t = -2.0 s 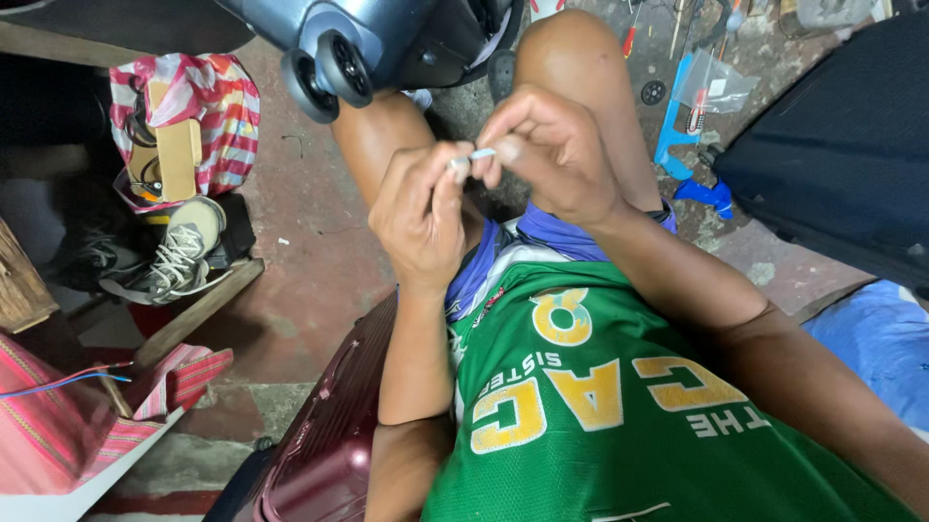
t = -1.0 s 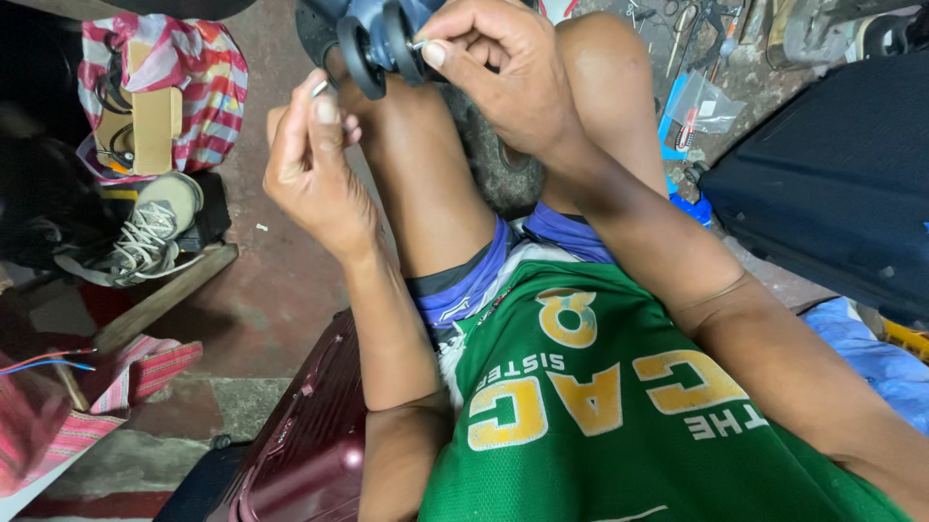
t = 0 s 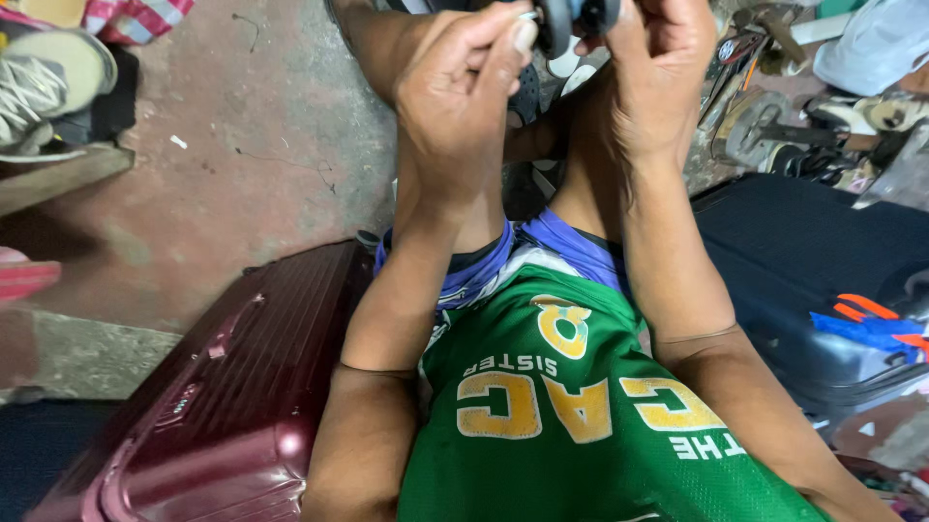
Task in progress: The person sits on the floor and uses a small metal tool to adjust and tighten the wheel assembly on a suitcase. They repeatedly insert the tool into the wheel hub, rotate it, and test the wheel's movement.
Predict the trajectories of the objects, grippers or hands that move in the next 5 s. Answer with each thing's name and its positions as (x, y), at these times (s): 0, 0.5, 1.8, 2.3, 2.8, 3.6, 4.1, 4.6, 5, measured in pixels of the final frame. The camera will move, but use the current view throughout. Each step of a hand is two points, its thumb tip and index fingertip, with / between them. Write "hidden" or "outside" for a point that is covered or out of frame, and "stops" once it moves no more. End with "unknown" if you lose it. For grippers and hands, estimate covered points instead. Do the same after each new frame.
small silver hex key: (528, 16) (542, 24) hidden hidden (534, 62) (546, 71) (517, 57) (510, 49) (513, 47)
small silver hex key: hidden hidden hidden hidden hidden (616, 32) (599, 45) hidden hidden
black double caster wheel of blue suitcase: (576, 15) (589, 24) (595, 37) (599, 35) (582, 21) (597, 17) (580, 28) (575, 24) (597, 25)
left hand: (522, 36)/(523, 13) (536, 38)/(536, 24) (548, 38)/(544, 19) (544, 30)/(524, 68) (539, 22)/(535, 35) (558, 5)/(550, 74) outside/(521, 65) outside/(518, 42) outside/(519, 49)
right hand: (622, 7)/outside (631, 10)/outside (655, 0)/(670, 2) (649, 3)/(660, 9) (617, 22)/(619, 21) (617, 51)/(620, 52) (599, 58)/(608, 52) unknown

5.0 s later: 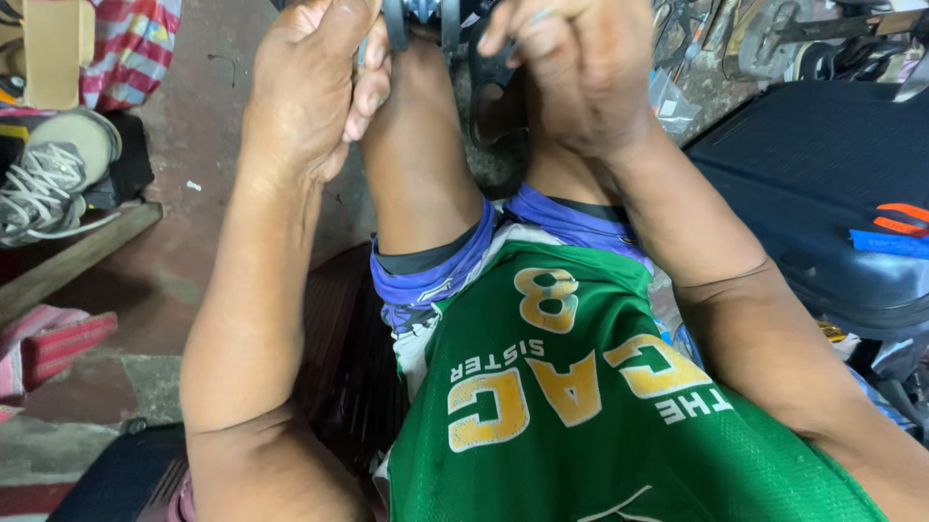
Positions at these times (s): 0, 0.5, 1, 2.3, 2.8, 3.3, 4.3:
small silver hex key: (361, 52) (375, 59) (400, 45) (393, 12) hidden hidden (402, 9)
black double caster wheel of blue suitcase: (421, 12) (429, 16) (447, 5) outside outside (438, 10) (453, 16)
left hand: outside/(368, 52) outside/(384, 62) (390, 49)/(377, 4) (404, 5)/outside outside/(394, 13) outside (385, 4)/(374, 1)
right hand: outside/(510, 17) outside/(487, 7) outside/(511, 9) (492, 6)/(491, 4) (507, 12)/(504, 9) outside/(520, 8) unknown

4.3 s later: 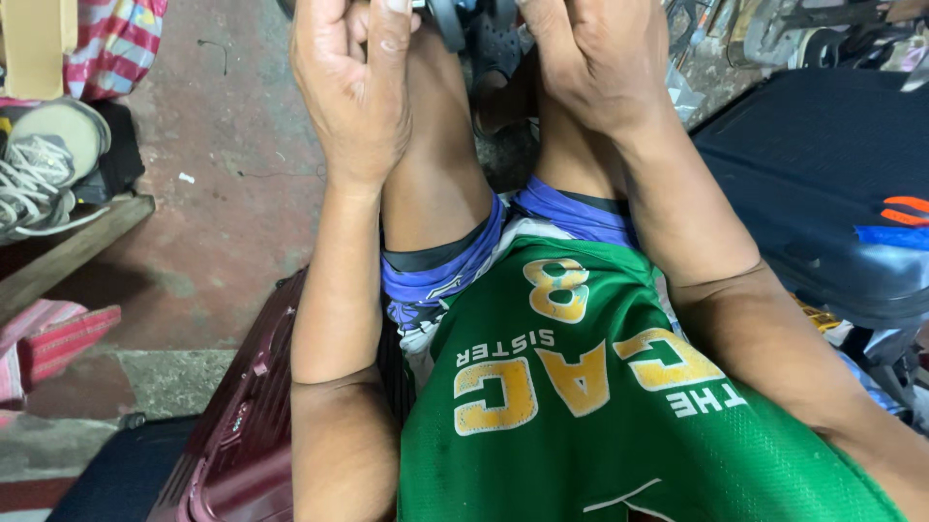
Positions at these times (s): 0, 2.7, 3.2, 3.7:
small silver hex key: (417, 4) outside outside outside
black double caster wheel of blue suitcase: (467, 12) outside outside outside
left hand: (400, 0)/outside (383, 5)/outside outside outside

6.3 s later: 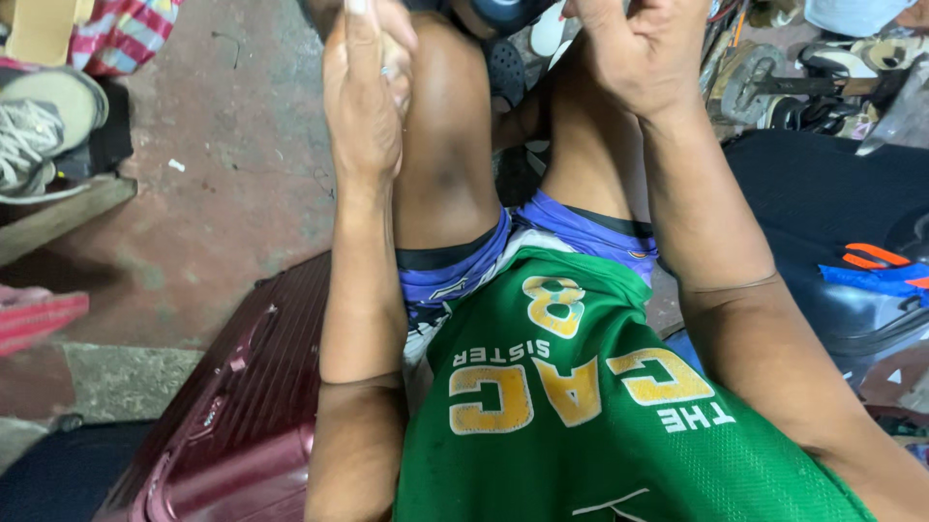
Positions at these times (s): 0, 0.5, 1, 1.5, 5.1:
left hand: (346, 7)/(400, 46) (371, 9)/(396, 5) (390, 6)/(415, 19) outside/(450, 21) unknown
right hand: outside/(570, 4) outside/(630, 16) outside outside outside

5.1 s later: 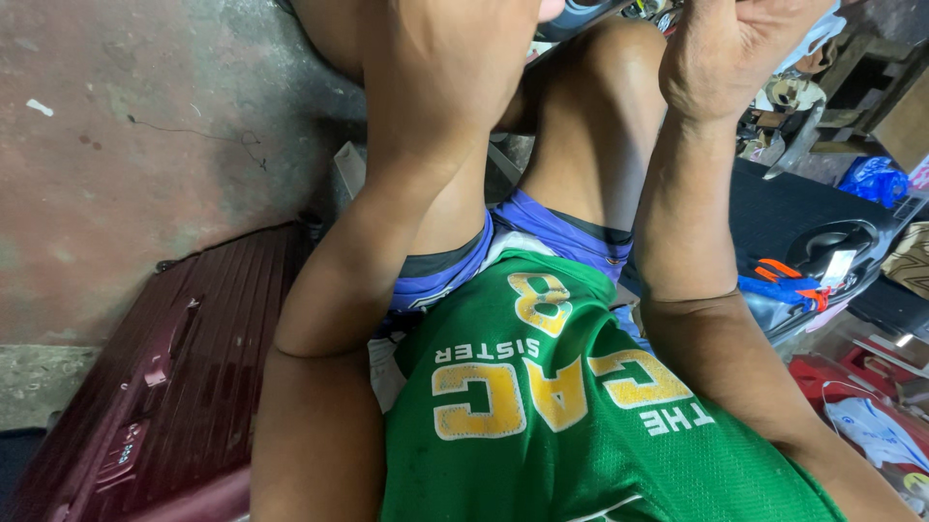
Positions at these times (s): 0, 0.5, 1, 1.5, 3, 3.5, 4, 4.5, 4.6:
small silver hex key: hidden hidden outside (516, 38) outside hidden hidden hidden hidden
right hand: outside outside outside (555, 65)/(552, 47) unknown

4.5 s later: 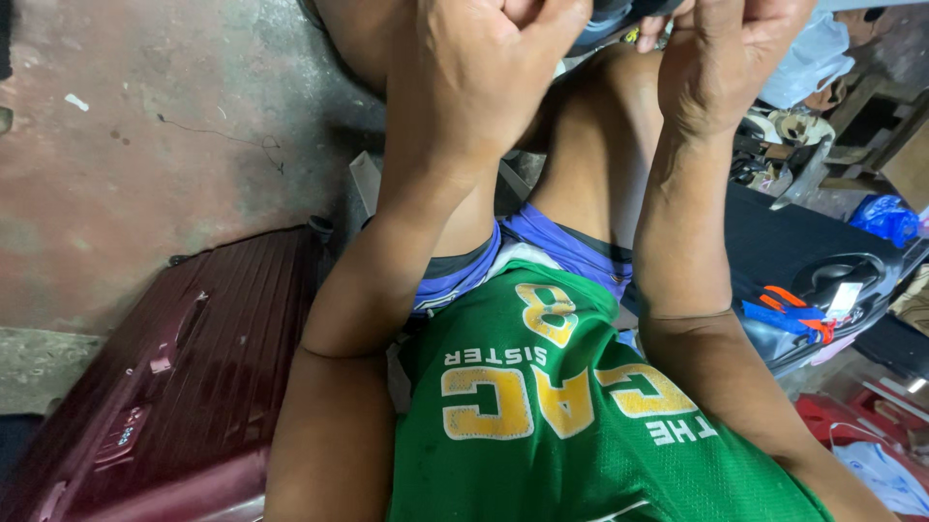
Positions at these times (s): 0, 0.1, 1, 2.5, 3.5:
small silver hex key: hidden hidden hidden (625, 46) (613, 60)
left hand: outside/(523, 42) outside/(549, 27) outside/(551, 13) outside outside
right hand: outside outside outside (646, 7)/(624, 18) (629, 13)/(614, 19)

